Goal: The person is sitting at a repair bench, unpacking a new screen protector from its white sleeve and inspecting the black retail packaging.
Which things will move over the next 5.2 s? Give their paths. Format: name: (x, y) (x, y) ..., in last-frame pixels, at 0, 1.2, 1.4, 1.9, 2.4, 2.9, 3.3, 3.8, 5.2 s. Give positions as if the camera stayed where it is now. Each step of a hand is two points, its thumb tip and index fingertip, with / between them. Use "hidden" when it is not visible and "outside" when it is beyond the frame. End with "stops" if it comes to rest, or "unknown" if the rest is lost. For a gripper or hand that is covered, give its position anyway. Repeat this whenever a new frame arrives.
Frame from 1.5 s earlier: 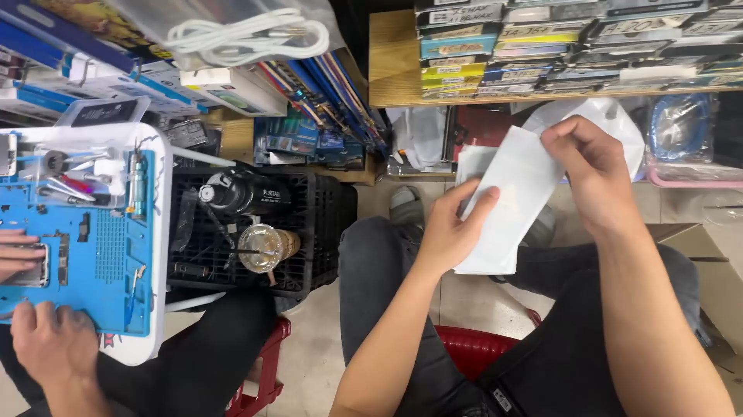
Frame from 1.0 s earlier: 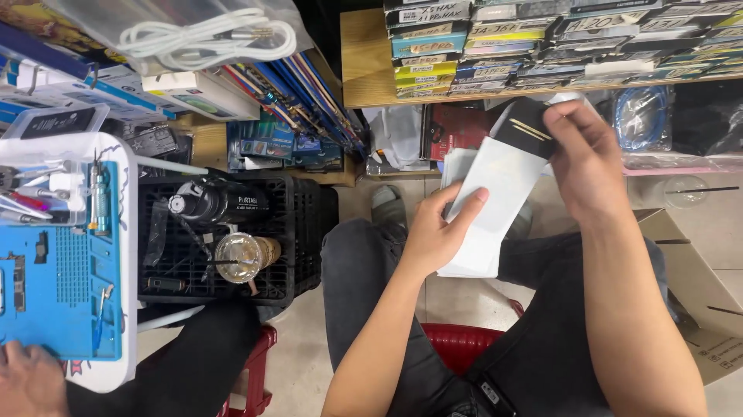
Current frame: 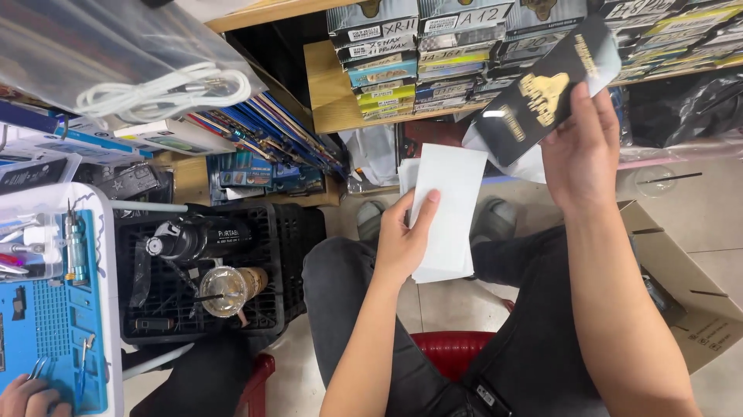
black screen protector with gold logo: (546, 93) (451, 130) (462, 140) (454, 133) (458, 138) (457, 135) (453, 136) (452, 134) (444, 134)
white paper sleeve: (446, 208) (439, 227) (445, 232) (438, 227) (441, 230) (439, 228) (437, 228) stops
left hand: (435, 194)/(446, 192) (427, 199)/(433, 207) (439, 199)/(442, 208) (428, 191)/(436, 204) (432, 197)/(438, 212) (427, 200)/(433, 215) (427, 196)/(435, 205) (424, 194)/(433, 199) (419, 195)/(427, 200)
right hand: (579, 88)/(573, 67) (463, 173)/(434, 152) (496, 128)/(503, 71) (439, 210)/(412, 190) (458, 165)/(452, 108) (444, 186)/(419, 171) (452, 167)/(451, 101) (476, 149)/(460, 110) (425, 216)/(410, 151)

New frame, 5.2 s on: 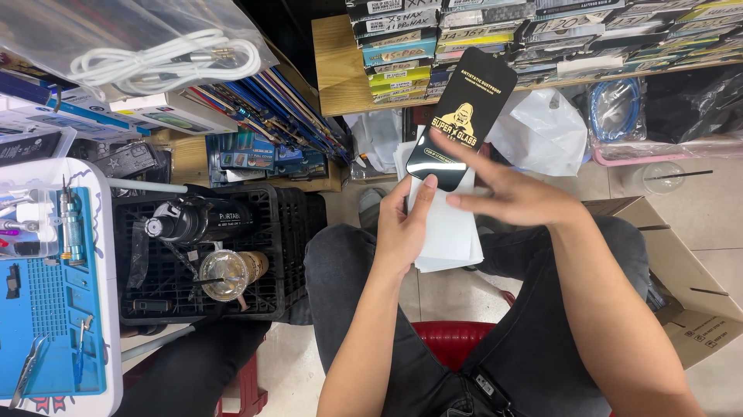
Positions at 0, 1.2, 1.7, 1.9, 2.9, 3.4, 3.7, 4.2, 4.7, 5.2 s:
black screen protector with gold logo: (462, 119) (476, 121) (479, 117) (491, 113) (520, 90) (482, 125) (472, 136) hidden hidden hidden
white paper sleeve: (445, 215) (452, 218) (452, 215) (460, 208) (450, 219) (449, 221) (451, 222) (447, 219) (533, 190) (701, 291)
stack of white sleeves: (439, 220) (445, 223) (445, 220) (445, 215) (413, 162) (413, 162) (416, 163) (414, 156) (447, 199) (464, 206)
left hand: (433, 183)/(440, 189) (443, 182)/(449, 184) (447, 181)/(452, 181) (445, 177)/(452, 175) (433, 175)/(442, 191) (437, 173)/(445, 187) (443, 174)/(452, 185) (432, 171)/(443, 189) (425, 173)/(450, 183) (439, 181)/(463, 193)
right hand: (441, 205)/(426, 135) (456, 184)/(427, 173) (477, 131)/(494, 82) (482, 125)/(480, 112) (515, 115)/(527, 79) (476, 149)/(474, 121) (478, 159)/(500, 78) (471, 183)/(455, 167) (584, 161)/(571, 147) outside

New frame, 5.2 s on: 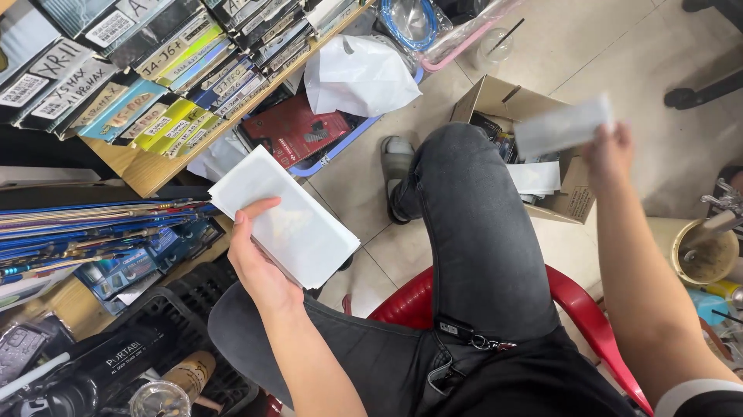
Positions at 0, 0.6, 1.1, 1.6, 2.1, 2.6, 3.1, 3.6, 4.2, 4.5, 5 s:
stack of white sleeves: (286, 217) (257, 219) (238, 232) (232, 237) (255, 239) (259, 237) (265, 235) (278, 241) (269, 244) stops
black screen protector with gold logo: hidden hidden hidden hidden hidden (267, 130) (276, 87) (262, 132) (230, 147) stops
white paper sleeve: hidden hidden hidden (279, 213) (285, 212) (280, 217) (283, 212) (283, 232) (271, 237) stops
left hand: (238, 214)/(277, 204) (210, 223)/(238, 209) (219, 235)/(216, 214) (255, 211)/(216, 189) (251, 209)/(274, 205) (253, 207)/(277, 204) (254, 208)/(280, 201) (243, 213)/(267, 194) (225, 215)/(248, 203) (220, 213)/(243, 196) (221, 213)/(239, 192)
right hand: (601, 128)/(604, 129) (558, 173)/(559, 174) (306, 113)/(292, 112) (265, 146)/(251, 131) (270, 132)/(269, 148) (262, 98)/(265, 116) (279, 50)/(276, 53) (272, 94)/(260, 82) (246, 197)/(211, 181) (239, 174)/(216, 174) (257, 221)/(216, 188)

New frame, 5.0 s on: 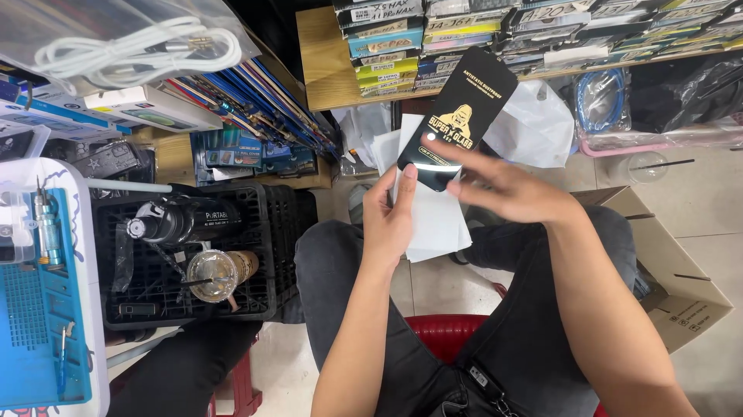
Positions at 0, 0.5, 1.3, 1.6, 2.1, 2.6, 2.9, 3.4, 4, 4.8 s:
black screen protector with gold logo: (457, 119) (460, 120) (447, 111) (459, 119) (459, 121) (475, 131) (462, 123) (469, 126) (454, 119) (443, 114)
left hand: (419, 165)/(431, 158) (418, 169)/(434, 174) (401, 169)/(414, 168) (423, 165)/(435, 166) (414, 168)/(423, 159) (433, 170)/(442, 164) (423, 167)/(432, 155) (420, 170)/(436, 175) (410, 164)/(424, 158) (398, 169)/(411, 165)
right hand: (445, 189)/(420, 143) (505, 115)/(502, 62) (454, 205)/(423, 191) (502, 121)/(503, 65) (439, 212)/(412, 163) (507, 109)/(520, 46) (440, 184)/(419, 130) (495, 118)/(492, 67) (446, 218)/(413, 175) (443, 199)/(414, 154)

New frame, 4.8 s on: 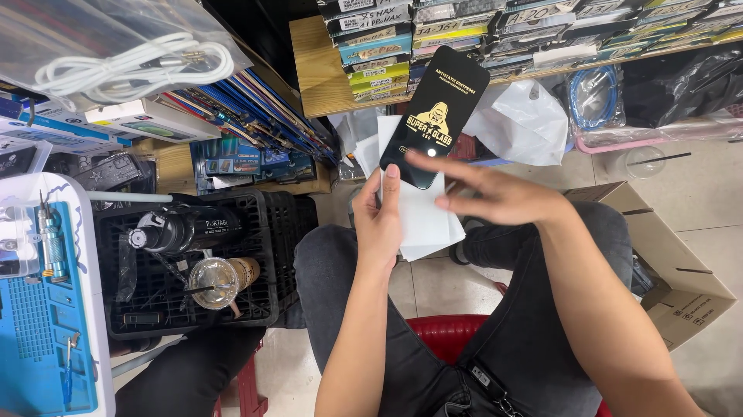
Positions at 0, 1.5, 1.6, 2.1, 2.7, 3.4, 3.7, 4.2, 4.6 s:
black screen protector with gold logo: (434, 117) (459, 131) (459, 129) (457, 126) (435, 120) (435, 116) (433, 119) (442, 121) (442, 121)
white paper sleeve: (421, 204) (434, 212) (436, 212) (432, 211) (422, 205) stops
left hand: (392, 172)/(405, 167) (413, 173)/(430, 171) (414, 172)/(428, 182) (417, 167)/(423, 151) (399, 168)/(409, 160) (394, 168)/(406, 165) (395, 164)/(404, 153) (407, 167)/(415, 163) (399, 173)/(409, 166)
right hand: (436, 200)/(406, 157) (488, 115)/(483, 67) (483, 117)/(493, 60) (438, 184)/(409, 155) (435, 195)/(408, 149) (454, 155)/(456, 88) (432, 216)/(401, 172) (487, 121)/(481, 67) (432, 204)/(403, 162)

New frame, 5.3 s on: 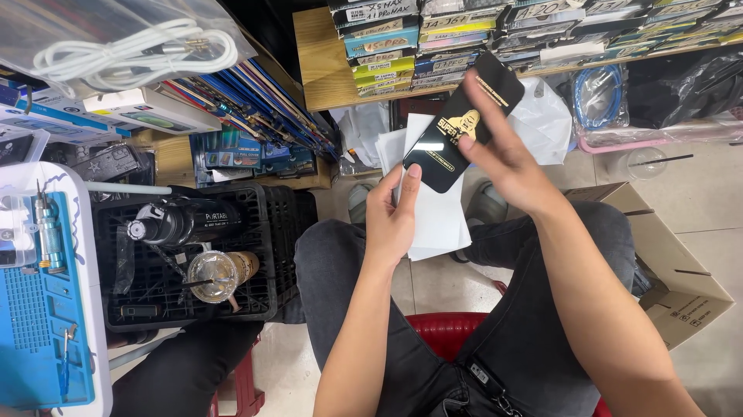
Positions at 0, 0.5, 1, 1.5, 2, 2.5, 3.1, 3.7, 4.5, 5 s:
black screen protector with gold logo: (463, 123) (464, 122) (449, 116) (439, 111) (440, 112) (435, 109) (454, 118) (454, 118) (460, 124) (462, 123)
left hand: (422, 166)/(431, 157) (420, 166)/(429, 155) (405, 165)/(418, 162) (396, 165)/(407, 156) (397, 162)/(416, 172) (395, 162)/(402, 151) (407, 165)/(418, 188) (404, 164)/(405, 197) (417, 165)/(426, 153) (417, 164)/(426, 151)
right hand: (463, 138)/(466, 78) (454, 171)/(427, 142) (447, 164)/(433, 110) (450, 189)/(421, 177) (478, 134)/(485, 67) (441, 202)/(411, 186) (485, 123)/(509, 52) (450, 190)/(416, 159) (451, 162)/(446, 97) (446, 170)/(423, 134)

